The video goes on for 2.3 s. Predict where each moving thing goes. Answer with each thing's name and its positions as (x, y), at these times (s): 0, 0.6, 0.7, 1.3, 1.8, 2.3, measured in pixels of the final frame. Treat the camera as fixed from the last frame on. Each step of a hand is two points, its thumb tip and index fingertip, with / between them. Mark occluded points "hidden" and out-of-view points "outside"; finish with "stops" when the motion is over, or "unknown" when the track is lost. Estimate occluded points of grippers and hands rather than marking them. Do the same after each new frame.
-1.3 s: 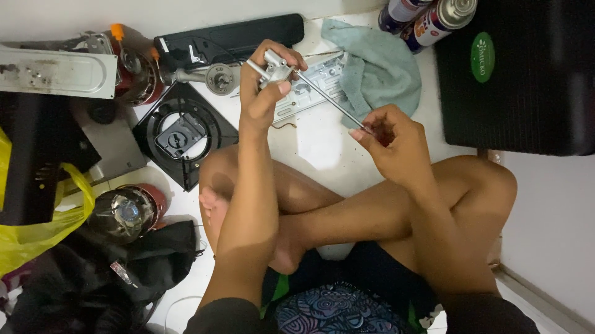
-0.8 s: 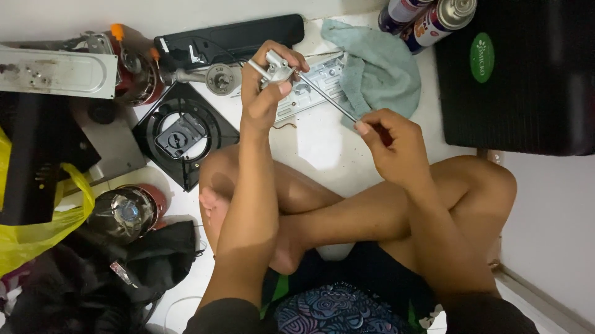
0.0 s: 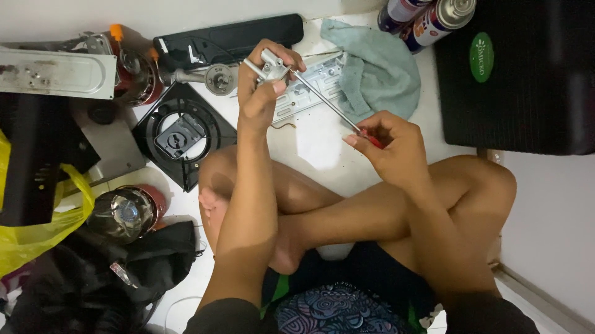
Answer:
right hand: (349, 140)/(356, 134) (349, 141)/(359, 128) (347, 140)/(362, 126) (355, 135)/(359, 128) (352, 134)/(357, 127) (358, 128)/(357, 121)

